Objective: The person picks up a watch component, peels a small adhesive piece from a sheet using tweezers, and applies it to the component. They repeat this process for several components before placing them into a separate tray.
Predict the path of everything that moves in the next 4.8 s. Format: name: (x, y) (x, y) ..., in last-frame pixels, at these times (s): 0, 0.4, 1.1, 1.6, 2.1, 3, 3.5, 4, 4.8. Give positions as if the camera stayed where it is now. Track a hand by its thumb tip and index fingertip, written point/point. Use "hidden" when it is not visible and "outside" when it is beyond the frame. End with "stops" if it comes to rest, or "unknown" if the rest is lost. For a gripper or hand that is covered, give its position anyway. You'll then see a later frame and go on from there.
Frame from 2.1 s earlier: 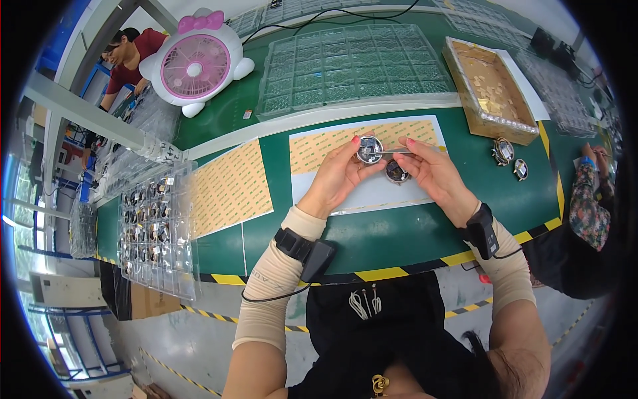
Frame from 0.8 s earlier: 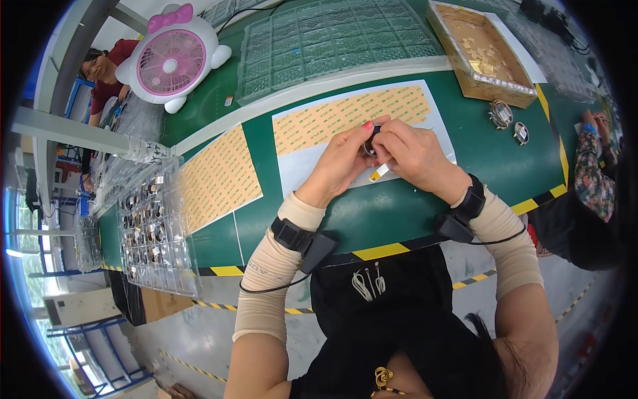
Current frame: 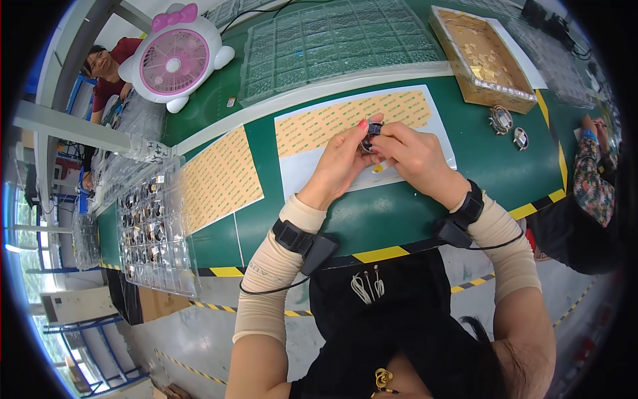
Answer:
round metal watch case: (371, 138) (373, 143) (379, 141) (376, 141) (374, 142) (358, 129) stops
left hand: (360, 123)/(382, 121) (364, 125)/(385, 125) (371, 134)/(388, 126) (374, 145)/(390, 132) (371, 143)/(387, 133) (352, 124)/(366, 114) (353, 125)/(365, 112) stops
right hand: (389, 151)/(378, 141) (389, 148)/(384, 142) (387, 139)/(388, 135) (386, 141)/(385, 130) (385, 140)/(383, 133) (483, 51)/(478, 56) (470, 52)/(475, 57) (462, 97)/(461, 93) (465, 130)/(464, 126)

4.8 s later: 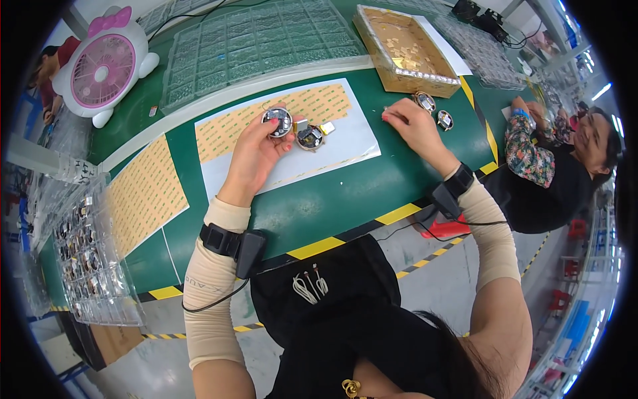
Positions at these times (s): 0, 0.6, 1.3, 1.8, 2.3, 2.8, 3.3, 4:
metal tweezers with yellow end: hidden hidden hidden hidden (396, 121) hidden hidden (416, 76)
right hand: (388, 118)/(387, 114) (379, 112)/(380, 108) (403, 161)/(401, 156) (385, 116)/(378, 110) (392, 120)/(385, 112) (391, 121)/(380, 113) (388, 146)/(373, 135) (403, 81)/(399, 70)

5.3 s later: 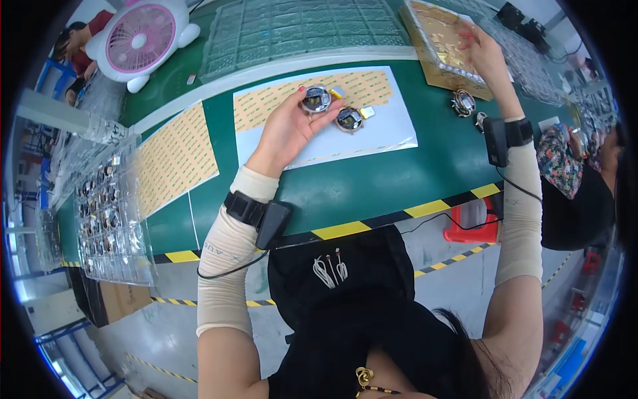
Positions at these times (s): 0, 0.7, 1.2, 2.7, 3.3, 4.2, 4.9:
round metal watch case: (316, 99) (347, 77) (348, 78) (337, 79) (338, 78) (342, 82) (345, 83)
metal tweezers with yellow end: hidden (435, 94) (424, 101) (396, 73) (387, 85) (385, 101) (414, 71)
small tan adhesive piece: hidden hidden hidden (341, 68) (340, 74) (339, 82) (364, 56)
left hand: (302, 89)/(323, 91) (336, 60)/(352, 72) (330, 54)/(355, 73) (310, 61)/(341, 70) (327, 69)/(343, 69) (328, 70)/(346, 66) (328, 66)/(351, 69)
right hand: (463, 31)/(457, 30) (435, 61)/(421, 72) (420, 90)/(409, 88) (392, 68)/(382, 62) (374, 86)/(367, 78) (370, 100)/(366, 90) (410, 63)/(401, 56)

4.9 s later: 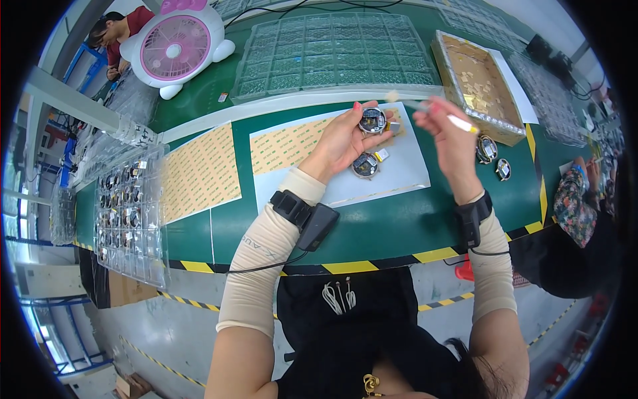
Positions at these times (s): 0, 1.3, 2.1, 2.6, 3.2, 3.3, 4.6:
round metal watch case: (372, 121) (381, 127) (382, 120) (395, 130) (396, 129) (397, 128) (382, 123)
metal tweezers with yellow end: (441, 115) (410, 152) (399, 156) hidden hidden hidden (449, 130)
small tan adhesive piece: (393, 97) (513, 158) stops
left hand: (357, 102)/(380, 107) (377, 118)/(382, 115) (384, 125)/(386, 109) (388, 120)/(406, 115) (383, 115)/(403, 114) (380, 112)/(401, 111) (386, 123)/(388, 112)
right hand: (437, 107)/(429, 98) (404, 130)/(406, 124) (396, 135)/(397, 129) (402, 132)/(402, 122) (409, 126)/(405, 120) (410, 122)/(405, 118) (462, 119)/(438, 115)

